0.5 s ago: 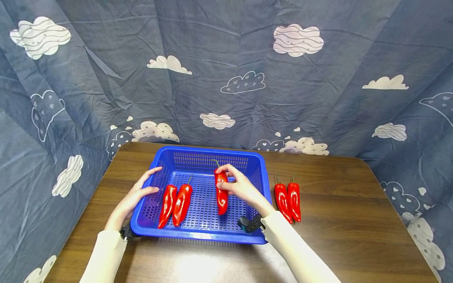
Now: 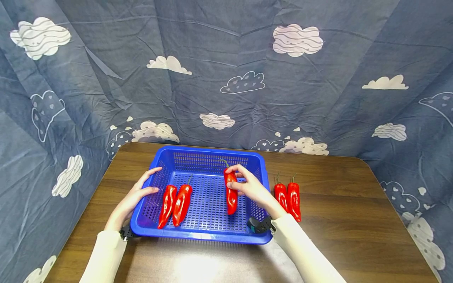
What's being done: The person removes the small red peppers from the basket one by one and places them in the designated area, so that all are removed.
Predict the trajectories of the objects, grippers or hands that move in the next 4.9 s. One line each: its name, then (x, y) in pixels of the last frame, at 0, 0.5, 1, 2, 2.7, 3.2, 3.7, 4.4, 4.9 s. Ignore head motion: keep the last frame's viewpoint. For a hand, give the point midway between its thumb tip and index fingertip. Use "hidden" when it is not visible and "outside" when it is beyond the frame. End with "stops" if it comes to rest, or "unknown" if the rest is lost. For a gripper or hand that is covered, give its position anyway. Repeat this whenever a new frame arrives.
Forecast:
red pepper: (231, 192) (239, 192) (246, 189) (267, 186) (283, 189) (291, 190) (298, 193) (307, 198) (308, 201)
right hand: (233, 178) (241, 178) (250, 175) (270, 172) (287, 175) (296, 177) (302, 179) (310, 184) (310, 189)

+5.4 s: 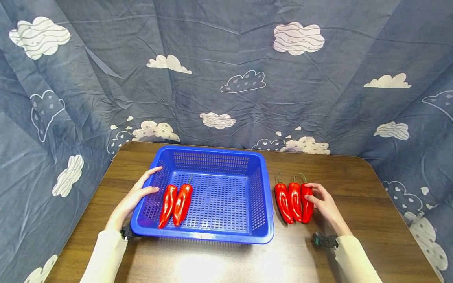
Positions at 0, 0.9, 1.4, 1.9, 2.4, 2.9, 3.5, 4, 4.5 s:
right hand: (311, 190) (316, 185) (310, 181) (298, 178) (284, 174) (271, 172) (255, 173) (241, 174) (225, 179)

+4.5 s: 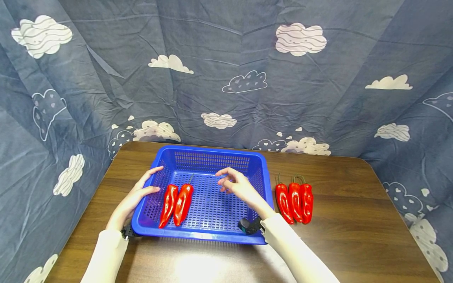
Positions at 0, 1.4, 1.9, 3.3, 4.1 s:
red pepper: (183, 204) (183, 204) (182, 206) (193, 205) (196, 196)
right hand: (226, 179) (198, 192) (192, 195) (195, 198) (199, 189)

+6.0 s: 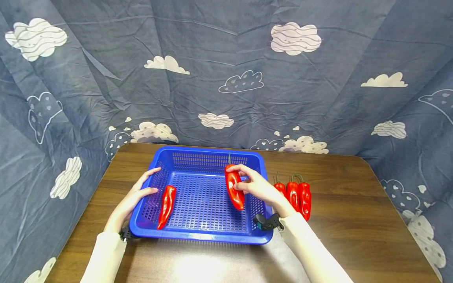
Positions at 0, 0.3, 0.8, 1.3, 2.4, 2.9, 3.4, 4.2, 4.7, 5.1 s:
red pepper: (234, 188) (243, 188) (252, 187) (264, 186) (289, 193) (299, 192) (306, 193) (317, 197) (320, 201) (321, 202)
right hand: (237, 178) (245, 178) (255, 177) (267, 176) (292, 179) (302, 178) (309, 180) (321, 183) (324, 187) (324, 189)

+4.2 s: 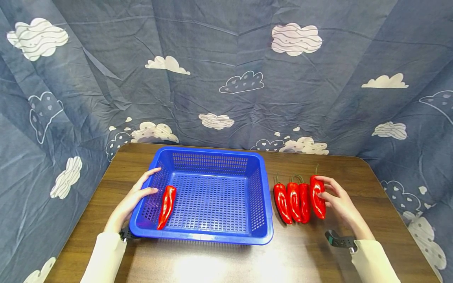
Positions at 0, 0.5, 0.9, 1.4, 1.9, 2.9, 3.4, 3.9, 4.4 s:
right hand: (321, 184) (324, 187) (324, 189) (323, 193) (323, 193) (327, 193) (325, 186) (314, 181) (294, 179)

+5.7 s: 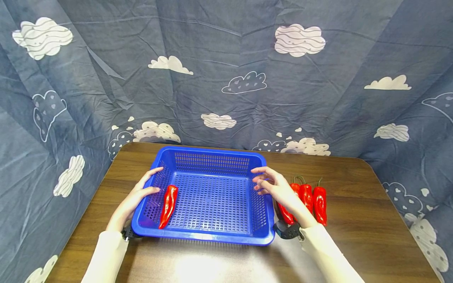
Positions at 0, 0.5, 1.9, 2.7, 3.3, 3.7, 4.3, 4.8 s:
red pepper: (169, 205) (169, 205) (169, 205) (169, 205) (169, 205) (169, 205) (169, 207) (180, 205)
right hand: (260, 176) (244, 176) (207, 186) (192, 195) (184, 199) (179, 199) (178, 199) (183, 198)

